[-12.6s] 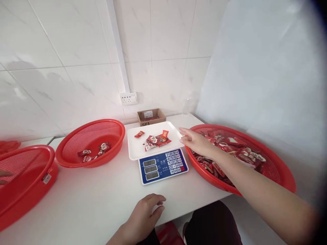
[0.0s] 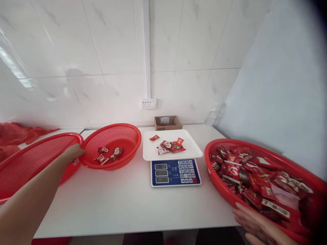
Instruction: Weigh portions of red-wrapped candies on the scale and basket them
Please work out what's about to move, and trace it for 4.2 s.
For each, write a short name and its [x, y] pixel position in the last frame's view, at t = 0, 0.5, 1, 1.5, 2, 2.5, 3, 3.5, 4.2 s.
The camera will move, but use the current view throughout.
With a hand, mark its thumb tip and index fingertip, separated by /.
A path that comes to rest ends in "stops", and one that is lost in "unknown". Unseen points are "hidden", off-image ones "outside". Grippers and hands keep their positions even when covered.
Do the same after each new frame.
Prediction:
small red plastic basket: [111, 146] [97, 138] [116, 143] [112, 141] stops
small batch of red-wrapped candies: [109, 155] [45, 169] stops
pair of red and white candy packets: [158, 145] [158, 145] [158, 145] [161, 149] [156, 142] [115, 147] stops
bunch of red-wrapped candies: [174, 146] [174, 146] [174, 146] [174, 146] [170, 149] [178, 140] [171, 142] [165, 153] [120, 139]
left hand: [85, 153]/[82, 153] [77, 158]/[92, 150] [114, 144]/[119, 140] [169, 151]/[166, 141] [157, 145]/[157, 140] [156, 149]/[159, 142] [166, 137]/[172, 142] [170, 144]/[173, 149] [134, 157]/[139, 148]

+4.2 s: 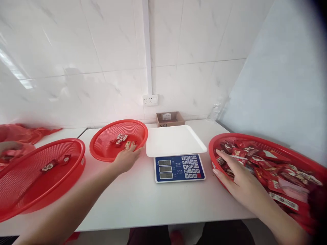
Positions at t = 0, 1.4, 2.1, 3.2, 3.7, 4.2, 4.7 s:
small red candy packet with white label: hidden [247, 164] [188, 137] stops
handful of red candy packets: hidden hidden hidden [193, 151] [172, 142] [177, 142] [177, 142]
left hand: [137, 154]/[142, 145] [188, 190]/[194, 182] [173, 182]/[176, 181] [187, 142]/[187, 141] [162, 141]/[161, 137] [159, 155]/[159, 149] [157, 150]/[157, 143]
right hand: [216, 168]/[215, 150] [251, 169]/[238, 157] unknown

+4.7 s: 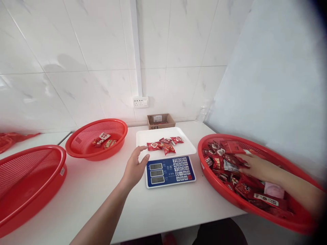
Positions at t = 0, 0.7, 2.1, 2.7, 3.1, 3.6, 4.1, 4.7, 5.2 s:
left hand: [147, 154]/[147, 148] [161, 159]/[158, 152] [170, 152]/[173, 146] [169, 154]/[165, 137] [174, 143]/[168, 134] [160, 152]/[158, 141] [152, 199]/[153, 180] [163, 158]/[164, 150] [156, 146]/[157, 142]

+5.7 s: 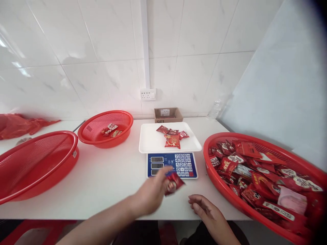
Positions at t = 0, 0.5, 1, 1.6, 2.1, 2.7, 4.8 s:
small red plastic basket: [106, 129] [106, 129] [106, 129] [106, 129] [106, 129] [106, 129] [113, 131]
red candy packet with round white logo: [173, 182] [181, 220] [176, 214] [174, 214] [172, 208] [237, 178] hidden
left hand: [165, 176]/[169, 166] [187, 223]/[187, 211] [184, 222]/[183, 211] [180, 223]/[178, 212] [174, 206]/[178, 205] [170, 199]/[172, 195] [98, 135]/[99, 132]
right hand: [192, 203]/[187, 200] [183, 209]/[182, 222] [179, 206]/[180, 222] [179, 203]/[182, 222] [178, 197]/[179, 215] [230, 179]/[232, 181] [179, 190]/[177, 193]

